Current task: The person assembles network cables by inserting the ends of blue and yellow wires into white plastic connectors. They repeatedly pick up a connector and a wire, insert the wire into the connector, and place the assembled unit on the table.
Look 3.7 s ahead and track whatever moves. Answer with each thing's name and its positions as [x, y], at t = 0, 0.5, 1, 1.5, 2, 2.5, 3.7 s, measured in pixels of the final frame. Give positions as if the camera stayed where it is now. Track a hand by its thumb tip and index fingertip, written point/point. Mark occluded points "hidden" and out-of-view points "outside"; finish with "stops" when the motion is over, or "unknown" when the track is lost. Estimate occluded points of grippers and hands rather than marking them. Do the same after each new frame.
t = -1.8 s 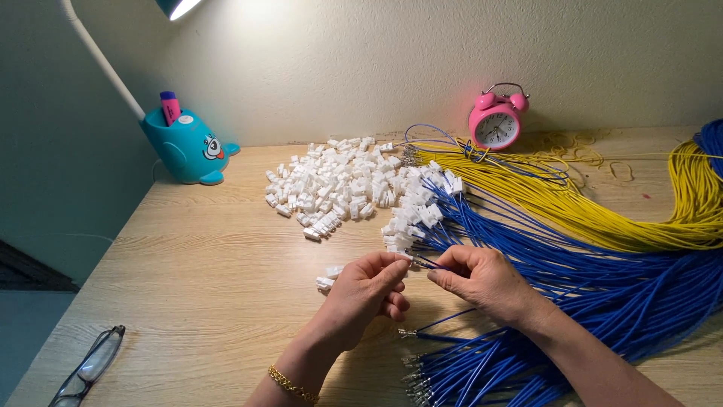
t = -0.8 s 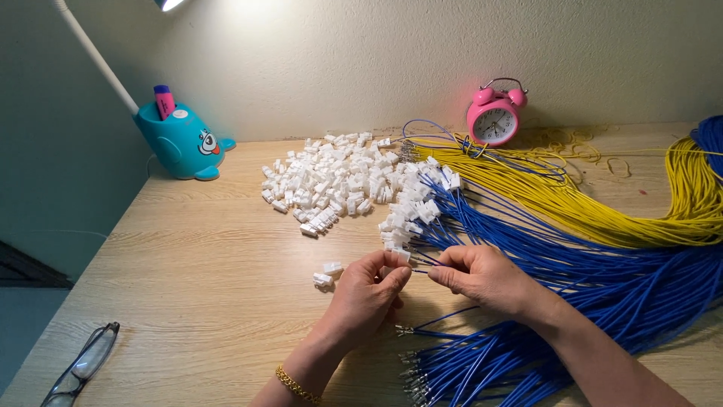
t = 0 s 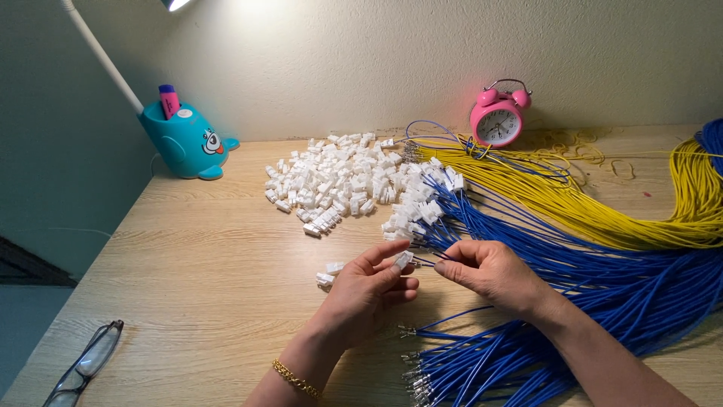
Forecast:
white plastic connector: [403, 260] [402, 258] [400, 260] [404, 258] [405, 259] [409, 264] [421, 270]
left hand: [402, 266]/[408, 243] [396, 257]/[399, 250] [399, 258]/[401, 247] [396, 257]/[397, 249] [395, 257]/[398, 249] [400, 258]/[402, 253] [414, 268]/[411, 262]

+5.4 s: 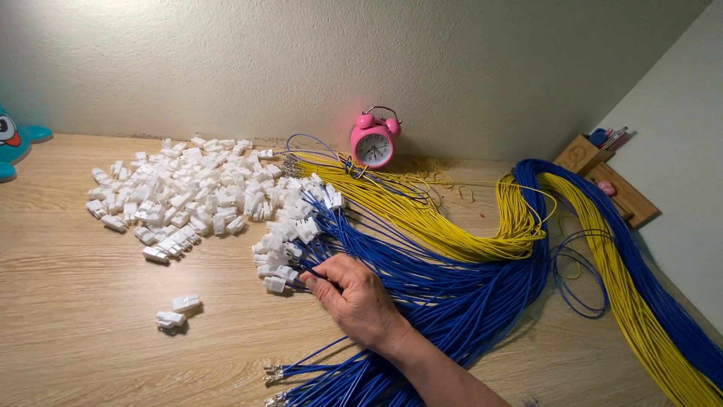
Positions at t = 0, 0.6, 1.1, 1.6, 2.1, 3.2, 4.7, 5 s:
white plastic connector: [186, 304] [186, 304] [211, 300] [237, 295] [265, 290] [276, 285] stops
white plastic connector: [169, 320] [169, 320] [197, 317] [226, 315] [258, 312] [254, 319] [252, 329] [252, 331]
small bunch of blue wires: [306, 269] [304, 271] [305, 261] [289, 297] [291, 283] [300, 285] [306, 285] [307, 285]
right hand: [305, 280]/[309, 282] [303, 281]/[299, 281] [317, 268]/[311, 265] [297, 303]/[292, 305] [295, 294]/[298, 298] [301, 293]/[310, 300] [306, 292]/[321, 299] [305, 295]/[319, 301]

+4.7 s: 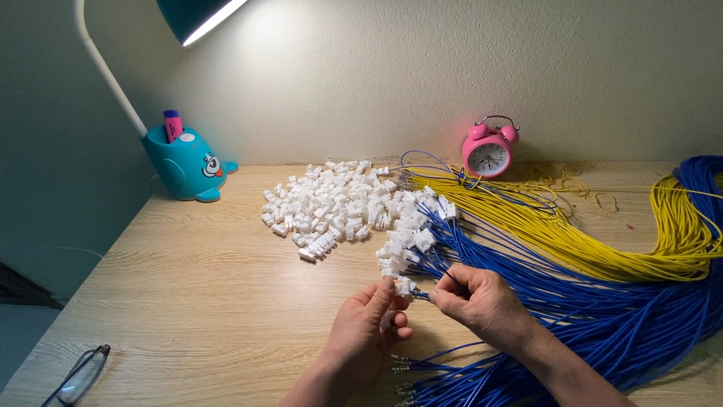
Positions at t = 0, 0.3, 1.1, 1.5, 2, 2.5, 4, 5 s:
white plastic connector: [385, 322] [386, 324] hidden hidden hidden [384, 322] [398, 286] [406, 287]
small bunch of blue wires: [430, 289] [431, 289] [431, 289] [432, 288] [431, 290] [429, 271] [417, 285] [424, 291]
left hand: [391, 280]/[402, 289] [394, 281]/[403, 293] [398, 285]/[404, 298] [402, 285]/[403, 298] [401, 284]/[403, 299] [392, 275]/[395, 279] [398, 286]/[396, 264] [400, 288]/[402, 280]
right hand: [431, 295]/[445, 303] [430, 298]/[443, 305] [425, 304]/[437, 313] [430, 305]/[439, 314] [424, 304]/[436, 312] [433, 279]/[427, 281] [423, 292]/[421, 292] [430, 294]/[435, 301]

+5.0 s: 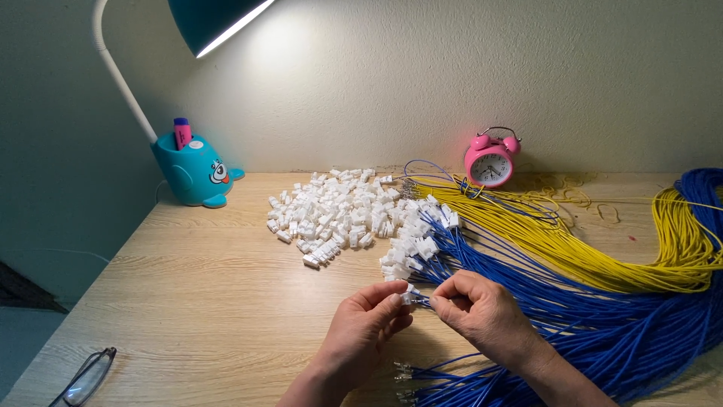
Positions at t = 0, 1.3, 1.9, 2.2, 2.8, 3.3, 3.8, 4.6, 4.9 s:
small bunch of blue wires: [428, 373] [428, 373] [419, 372] [433, 327] [436, 338] [434, 338] [435, 308] [439, 309] [440, 273]
handful of white connectors: [322, 253] [322, 253] [322, 253] [322, 253] [322, 253] [322, 253] [328, 247] [364, 314] [366, 299]
left hand: [403, 296]/[405, 288] [395, 293]/[392, 270] [383, 292]/[385, 279] [382, 291]/[387, 279] [400, 314]/[409, 299] [365, 298]/[374, 280] [341, 260]/[328, 233] [386, 333]/[366, 291] [380, 307]/[373, 285]
right hand: [432, 302]/[437, 310] [435, 346]/[432, 329] [436, 376]/[437, 372] [441, 342]/[445, 343] [437, 368]/[442, 360] [439, 350]/[450, 349] [441, 331]/[439, 326] [444, 321]/[440, 331] [441, 285]/[438, 294]

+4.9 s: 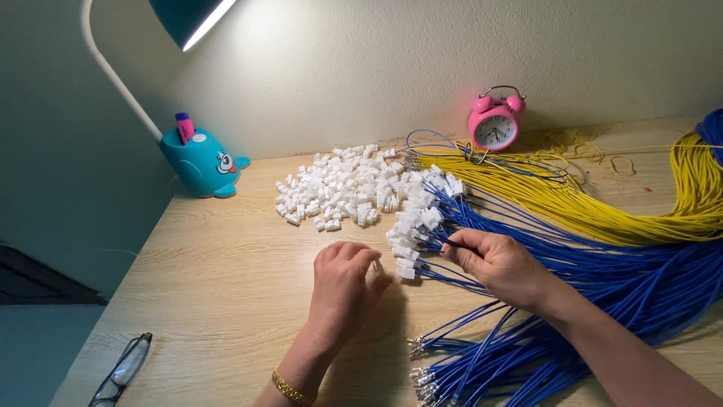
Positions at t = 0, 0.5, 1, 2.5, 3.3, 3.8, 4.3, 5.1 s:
small bunch of blue wires: [443, 241] [452, 244] [455, 243] [451, 248] [457, 246] [457, 246] [456, 246] [450, 246]
handful of white connectors: [374, 271] [341, 273] stops
white plastic connector: hidden [405, 258] [404, 254] [414, 263] [413, 259] [419, 263] [420, 264] [421, 255]
left hand: [387, 278]/[379, 257] [410, 257]/[408, 251] [404, 256]/[406, 244] [411, 255]/[418, 258] [406, 255]/[412, 253] [413, 261]/[417, 255] [415, 263]/[420, 257] [410, 256]/[414, 245]

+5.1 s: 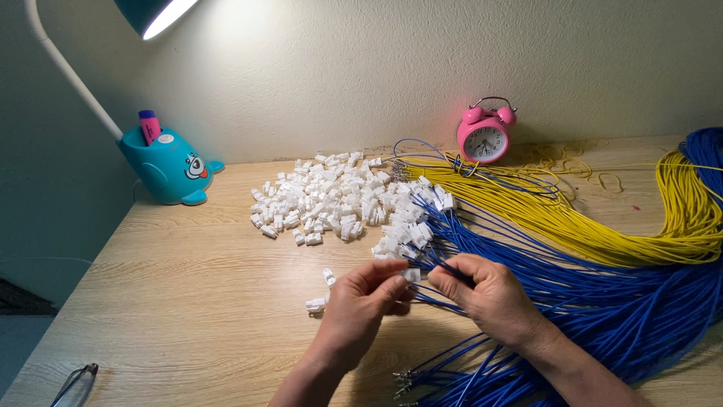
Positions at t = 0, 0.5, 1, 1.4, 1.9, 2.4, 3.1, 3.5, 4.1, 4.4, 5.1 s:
small bunch of blue wires: [443, 266] [431, 265] [423, 276] [423, 279] [422, 281] [422, 283] [429, 275] [442, 268] [448, 261] stops
white plastic connector: [411, 275] [392, 294] [392, 294] hidden hidden hidden hidden hidden hidden hidden hidden
white plastic connector: hidden [339, 296] [366, 276] hidden hidden hidden hidden [394, 275] [398, 285] [398, 278] [401, 279]
left hand: [399, 275]/[404, 263] [359, 312]/[355, 281] [374, 291]/[372, 274] [407, 281]/[408, 285] [409, 281]/[405, 287] [407, 278]/[406, 281] [405, 279]/[407, 282] [387, 272]/[394, 260] [393, 275]/[402, 265] [392, 273]/[392, 267] [393, 275]/[401, 270]
right hand: [434, 274]/[437, 282] [437, 275]/[434, 263] [428, 286]/[431, 291] [427, 287]/[431, 293] [427, 289]/[429, 293] [430, 281]/[432, 293] [428, 285]/[437, 299] [433, 281]/[445, 290] [439, 274]/[455, 288] [437, 280]/[452, 290] [435, 283]/[446, 295]

